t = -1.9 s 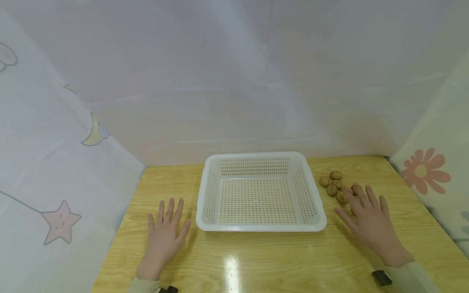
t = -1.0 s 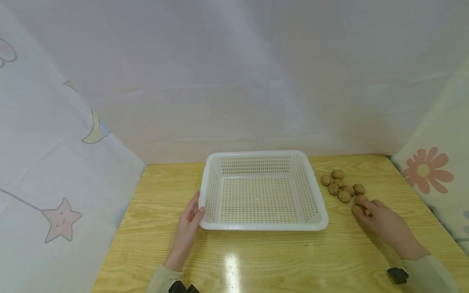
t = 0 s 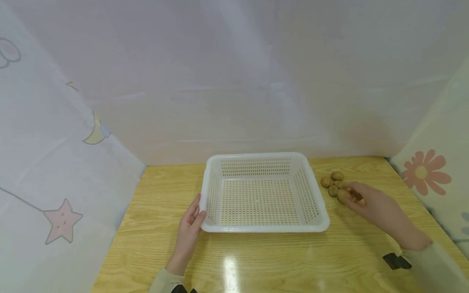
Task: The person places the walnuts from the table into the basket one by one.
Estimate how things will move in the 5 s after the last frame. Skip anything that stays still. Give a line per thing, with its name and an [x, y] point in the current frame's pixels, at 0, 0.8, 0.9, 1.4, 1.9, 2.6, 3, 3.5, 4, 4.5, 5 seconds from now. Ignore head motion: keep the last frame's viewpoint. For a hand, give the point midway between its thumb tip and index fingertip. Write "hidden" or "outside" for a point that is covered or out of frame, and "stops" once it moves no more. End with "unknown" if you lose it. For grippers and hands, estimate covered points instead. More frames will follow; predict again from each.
brown walnut: [343, 195] [283, 172] [277, 171] [249, 173] [237, 184] stops
right hand: [348, 196] [286, 174] [279, 174] [250, 176] [239, 186] [242, 184] [255, 182] [277, 179] [310, 184] [343, 189] [367, 198]

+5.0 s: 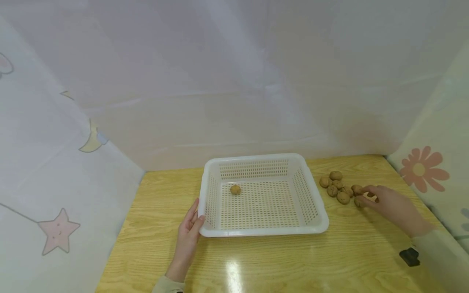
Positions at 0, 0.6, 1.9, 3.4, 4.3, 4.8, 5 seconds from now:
brown walnut: [360, 201] [360, 201] [347, 193] [261, 174] [247, 188] stops
right hand: [366, 197] [367, 201] [353, 194] [266, 175] [251, 188] [260, 184] [263, 184]

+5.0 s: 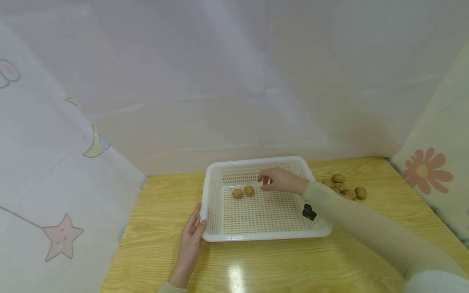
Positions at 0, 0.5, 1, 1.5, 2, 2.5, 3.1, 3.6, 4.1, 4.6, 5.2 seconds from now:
brown walnut: [361, 193] [361, 193] [361, 193] [361, 193] [361, 193] [360, 192] [361, 193] [362, 191] [350, 188] [330, 184] [300, 175]
right hand: [265, 187] [287, 187] [319, 187] [354, 190] [366, 192] [366, 192] [367, 193] [366, 193] [355, 189] [335, 186] [305, 176]

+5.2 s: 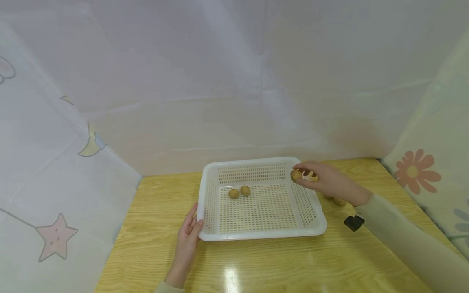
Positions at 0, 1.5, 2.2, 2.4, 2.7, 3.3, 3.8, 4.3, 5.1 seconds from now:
brown walnut: [296, 175] [255, 187] stops
right hand: [301, 176] [258, 188] [261, 186] [266, 186] [277, 184] [317, 185] [343, 188] [350, 191] [349, 193]

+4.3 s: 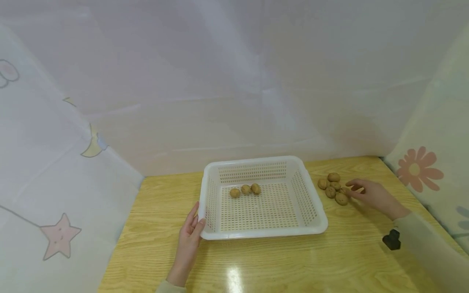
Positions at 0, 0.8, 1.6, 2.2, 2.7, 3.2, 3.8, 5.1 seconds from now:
brown walnut: [345, 191] [346, 192] [343, 185] [313, 177] [280, 173] [265, 177] [265, 186] [266, 187]
right hand: [352, 189] [351, 192] [346, 186] [317, 179] [284, 175] [269, 179] [268, 187] [305, 176]

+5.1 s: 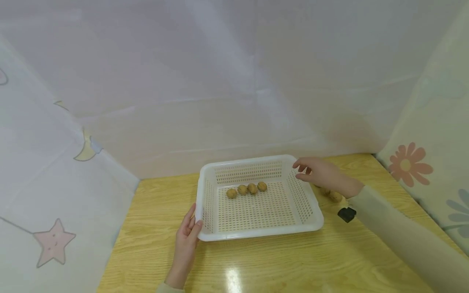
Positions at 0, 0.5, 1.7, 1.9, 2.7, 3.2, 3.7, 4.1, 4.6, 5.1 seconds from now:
brown walnut: [336, 196] [336, 196] [337, 196] [337, 194] [320, 181] [292, 175] [268, 176] [252, 185] [242, 198] [242, 199]
right hand: [301, 175] [332, 185] [342, 194] [344, 193] [326, 182] [297, 178] [272, 178] [255, 185] [247, 201] [248, 201]

